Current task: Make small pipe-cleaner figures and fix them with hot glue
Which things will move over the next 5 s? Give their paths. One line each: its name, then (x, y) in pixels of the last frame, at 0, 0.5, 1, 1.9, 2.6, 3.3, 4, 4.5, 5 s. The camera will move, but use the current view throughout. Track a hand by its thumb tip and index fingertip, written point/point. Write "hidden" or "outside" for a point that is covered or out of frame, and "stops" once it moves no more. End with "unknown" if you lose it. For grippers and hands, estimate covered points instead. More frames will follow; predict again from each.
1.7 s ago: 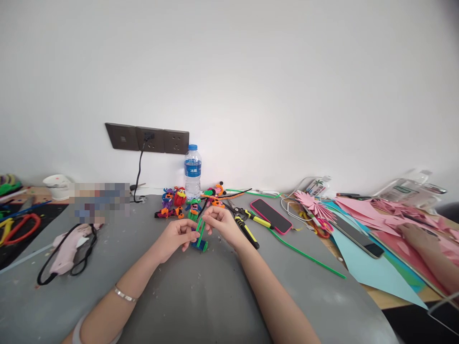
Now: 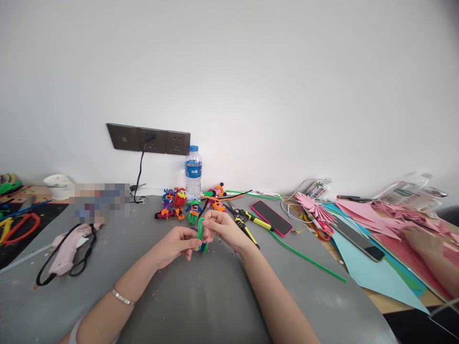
short green pipe cleaner: (201, 230) (202, 231) (203, 237) (205, 223) (198, 238) (199, 234) (194, 247) (191, 243) (200, 243)
left hand: (205, 242)/(199, 249) (205, 238)/(203, 245) (205, 247)/(204, 255) (200, 230)/(201, 237) (198, 227)/(195, 225) (196, 225)/(193, 227) (200, 231)/(197, 236) (196, 225)/(190, 233) (201, 230)/(195, 240)
right hand: (204, 221)/(205, 224) (204, 225)/(207, 224) (206, 235)/(208, 231) (208, 217)/(209, 218) (197, 231)/(198, 229) (201, 228)/(201, 227) (198, 232)/(202, 234) (201, 223)/(201, 226) (201, 224)/(202, 230)

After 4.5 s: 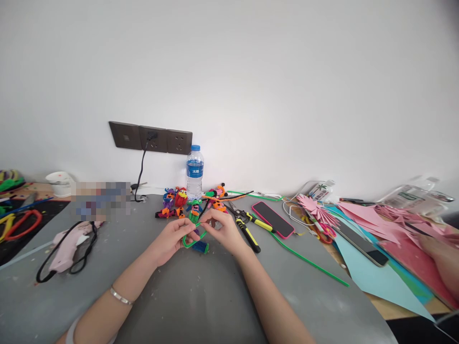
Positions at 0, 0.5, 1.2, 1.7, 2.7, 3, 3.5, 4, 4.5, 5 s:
short green pipe cleaner: (191, 243) (201, 243) (192, 238) (192, 237) (199, 235) (201, 231) (199, 234) (199, 241) (197, 235) (196, 236)
left hand: (196, 225)/(191, 233) (202, 230)/(195, 240) (196, 222)/(190, 236) (196, 224)/(190, 236) (199, 227)/(199, 234) (199, 227)/(200, 231) (197, 226)/(197, 233) (198, 228)/(196, 240) (198, 231)/(197, 242) (193, 229)/(195, 233)
right hand: (202, 223)/(202, 226) (202, 224)/(202, 231) (200, 232)/(198, 228) (199, 232)/(198, 229) (202, 223)/(201, 225) (206, 218)/(205, 222) (204, 228)/(199, 224) (206, 235)/(199, 230) (202, 228)/(202, 229) (198, 224)/(203, 230)

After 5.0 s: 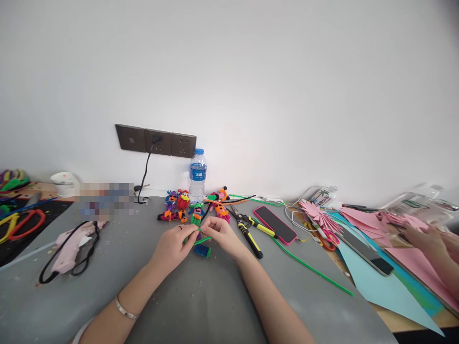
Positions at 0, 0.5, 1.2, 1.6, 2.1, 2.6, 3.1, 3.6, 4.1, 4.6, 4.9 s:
left hand: (196, 232)/(198, 236) (197, 231)/(196, 242) (202, 234)/(203, 246) (200, 232)/(199, 246) (199, 232)/(199, 248) (201, 232)/(200, 249) (202, 234)/(200, 250) (201, 233)/(202, 248) (196, 230)/(197, 241) (197, 230)/(197, 241) (197, 231)/(196, 246)

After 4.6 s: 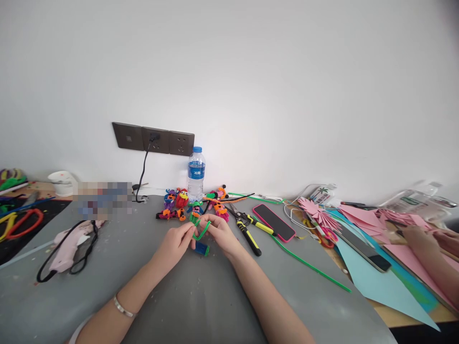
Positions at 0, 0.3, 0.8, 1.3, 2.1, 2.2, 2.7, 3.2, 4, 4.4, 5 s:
short green pipe cleaner: (202, 232) (203, 232) (201, 239) (196, 242) (203, 236) (203, 234) (202, 233) (204, 236) (194, 244) (198, 239) (204, 237)
right hand: (200, 222)/(200, 227) (199, 222)/(199, 228) (201, 226)/(204, 231) (197, 236)/(199, 239) (200, 222)/(203, 227) (199, 221)/(202, 226) (203, 220)/(203, 227) (200, 225)/(203, 229) (195, 236)/(197, 237) (196, 230)/(199, 233) (201, 225)/(202, 228)

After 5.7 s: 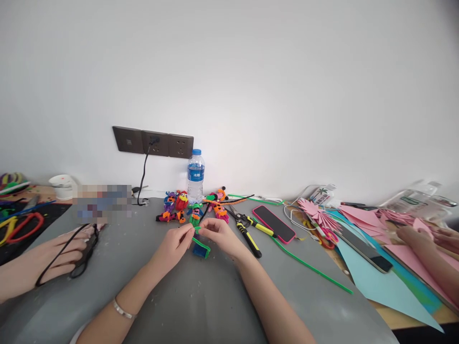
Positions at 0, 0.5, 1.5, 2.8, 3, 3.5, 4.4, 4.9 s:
yellow and black pliers: (247, 226) (247, 226) (247, 226) (247, 226) (247, 229) (245, 228) (248, 238) (241, 262)
left hand: (194, 230)/(188, 245) (195, 230)/(192, 246) (196, 227)/(194, 231) (197, 225)/(195, 231) (195, 224)/(194, 235) (194, 227)/(187, 241) stops
right hand: (197, 231)/(201, 234) (200, 225)/(204, 229) (200, 224)/(204, 229) (243, 236)/(248, 223) (246, 240)/(253, 222) (244, 237)/(250, 224) (248, 229)/(231, 242) (235, 257)/(229, 256)

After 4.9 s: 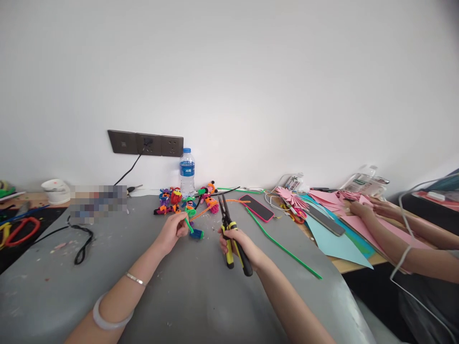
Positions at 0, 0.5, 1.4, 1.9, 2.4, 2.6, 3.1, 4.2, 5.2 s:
short green pipe cleaner: (189, 224) (183, 215) (187, 224) (189, 225) (195, 220) (198, 220) (193, 212) (191, 207) (190, 207)
yellow and black pliers: (230, 235) (216, 230) (215, 230) (217, 232) (227, 228) (238, 218) (232, 216) (234, 211) (234, 211)
left hand: (190, 214)/(183, 227) (185, 210)/(178, 224) (192, 217)/(180, 233) (193, 219)/(183, 232) (194, 214)/(194, 224) (195, 214)/(198, 217) (191, 211)/(193, 213) (185, 207)/(183, 207) (182, 206)/(179, 207)
right hand: (225, 231)/(220, 233) (220, 242)/(219, 228) (219, 241)/(216, 228) (220, 244)/(218, 234) (228, 236)/(229, 229) (234, 223)/(238, 215) (226, 204)/(228, 201) (198, 203)/(194, 203) (200, 202)/(200, 207)

